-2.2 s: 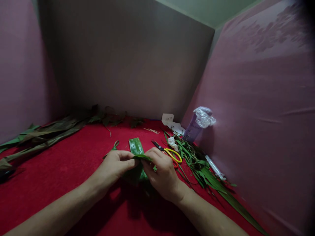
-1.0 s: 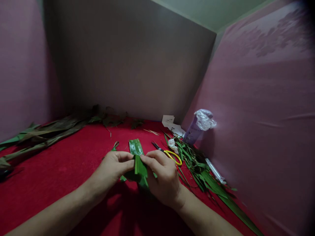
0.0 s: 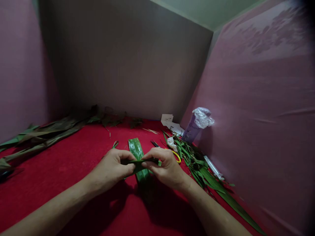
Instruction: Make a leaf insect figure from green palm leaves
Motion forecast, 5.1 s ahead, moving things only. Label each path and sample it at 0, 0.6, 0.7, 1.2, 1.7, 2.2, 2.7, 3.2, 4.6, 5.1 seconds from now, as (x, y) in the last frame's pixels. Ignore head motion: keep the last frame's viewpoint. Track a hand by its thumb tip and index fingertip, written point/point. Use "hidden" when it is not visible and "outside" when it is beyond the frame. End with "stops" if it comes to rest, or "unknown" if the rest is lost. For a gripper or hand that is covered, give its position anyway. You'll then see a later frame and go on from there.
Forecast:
left hand: (137, 167)/(139, 169) (135, 160)/(137, 161) (135, 159)/(138, 160) (135, 159)/(139, 157) (135, 153)/(139, 157) (136, 158)/(137, 155) (140, 161)/(140, 160) (140, 161)/(138, 167) stops
right hand: (145, 164)/(142, 163) (146, 160)/(143, 159) (146, 160)/(141, 158) (149, 161)/(140, 159) (150, 161)/(140, 159) (145, 159)/(142, 151) (144, 163)/(143, 166) (144, 164)/(142, 168) (141, 161)/(142, 162) (144, 163)/(144, 169)

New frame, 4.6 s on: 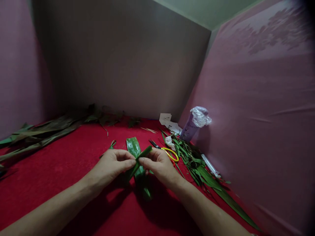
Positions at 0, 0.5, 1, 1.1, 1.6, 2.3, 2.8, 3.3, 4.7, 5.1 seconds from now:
left hand: (140, 160)/(137, 165) (139, 160)/(135, 167) (140, 162)/(137, 167) (139, 161)/(137, 166) (137, 159)/(139, 157) (140, 159)/(140, 163) (138, 158)/(140, 154) (138, 157)/(140, 158) (134, 153)/(134, 157) (134, 152)/(131, 158)
right hand: (139, 160)/(139, 161) (142, 161)/(142, 168) (143, 159)/(139, 161) (143, 161)/(137, 159) (142, 164)/(134, 154) (136, 160)/(139, 157) (136, 162)/(135, 166) (138, 171)/(140, 174) (133, 168)/(136, 171) (133, 165)/(136, 169)

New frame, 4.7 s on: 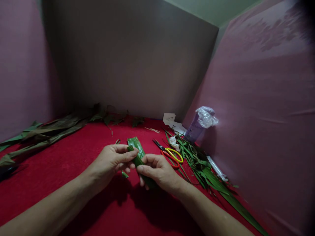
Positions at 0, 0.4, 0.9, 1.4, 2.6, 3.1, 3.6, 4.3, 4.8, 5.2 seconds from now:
short folded green leaf piece: (139, 163) (139, 161) (140, 161) (148, 169) (150, 166) (147, 163) (146, 166) (140, 167) (142, 164) (141, 167)
left hand: (139, 152)/(138, 156) (139, 152)/(135, 158) (140, 156)/(138, 161) (143, 166)/(149, 167) (147, 170)/(150, 164) (146, 170)/(151, 157) (142, 160)/(150, 158) (137, 162)/(141, 167) (142, 162)/(142, 159) (141, 156)/(139, 159)
right hand: (137, 167)/(141, 171) (138, 164)/(140, 169) (137, 164)/(141, 168) (144, 161)/(145, 164) (150, 156)/(148, 158) (149, 155)/(143, 149) (150, 167)/(140, 151) (142, 167)/(141, 166) (144, 163)/(145, 165) (142, 164)/(142, 167)

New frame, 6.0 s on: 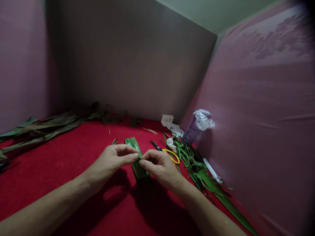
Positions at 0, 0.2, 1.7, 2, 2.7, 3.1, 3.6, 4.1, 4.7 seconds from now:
short folded green leaf piece: (138, 166) (137, 165) (137, 164) (136, 162) (134, 160) (135, 162) (132, 158) (136, 161) (140, 166)
scissors with red and yellow handles: (165, 153) (165, 153) (165, 153) (165, 153) (162, 151) (161, 150) (153, 154) (152, 157) (154, 157)
left hand: (140, 156)/(139, 158) (140, 155)/(139, 158) (139, 154)/(138, 155) (138, 152)/(137, 153) (137, 149)/(137, 151) (137, 152)/(138, 154) (134, 147)/(136, 151) (139, 152)/(139, 156) (138, 152)/(144, 147)
right hand: (141, 163)/(142, 167) (140, 164)/(142, 169) (139, 161)/(143, 165) (139, 161)/(142, 165) (164, 149)/(162, 152) (166, 155)/(165, 148) (146, 162)/(147, 145) (138, 165)/(148, 150) (143, 164)/(146, 149)

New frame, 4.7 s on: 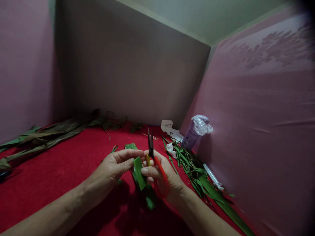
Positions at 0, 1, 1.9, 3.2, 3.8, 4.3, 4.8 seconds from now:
short folded green leaf piece: (139, 173) (137, 170) (138, 171) (140, 166) (139, 167) (131, 161) (128, 160)
scissors with red and yellow handles: (154, 163) (151, 166) (152, 166) (152, 165) (152, 166) (150, 167) (144, 174)
left hand: (138, 159)/(143, 153) (138, 161)/(133, 163) (138, 160)/(136, 162) (140, 162)/(136, 163) (141, 161)/(138, 158) (131, 150)/(132, 153) (130, 150)/(131, 152)
right hand: (143, 171)/(146, 155) (137, 172)/(146, 155) (138, 169)/(146, 155) (139, 168)/(146, 154) (138, 169)/(147, 155) (139, 169)/(140, 157) (131, 183)/(134, 165)

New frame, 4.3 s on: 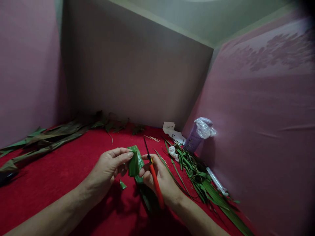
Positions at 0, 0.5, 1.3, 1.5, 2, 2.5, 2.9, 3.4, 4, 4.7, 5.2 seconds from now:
short folded green leaf piece: (133, 165) (131, 164) (140, 171) (141, 171) (145, 182) (140, 174) (140, 172) (134, 166) stops
scissors with red and yellow handles: (153, 171) (148, 178) (154, 172) (156, 169) (155, 175) (156, 172) (159, 173) (150, 175) (149, 180) stops
left hand: (134, 153)/(134, 157) (133, 153)/(134, 156) (140, 162)/(140, 164) (140, 161)/(142, 158) (140, 173)/(140, 170) (140, 169)/(139, 166) (142, 166)/(141, 165) (136, 155)/(137, 157) stops
right hand: (142, 173)/(142, 161) (134, 187)/(137, 169) (139, 175)/(146, 162) (143, 176)/(146, 157) (148, 183)/(142, 178) (141, 175)/(145, 157) (143, 174)/(148, 156) (135, 183)/(139, 165) (132, 187)/(139, 173) (132, 188)/(139, 168) (131, 187)/(140, 172)

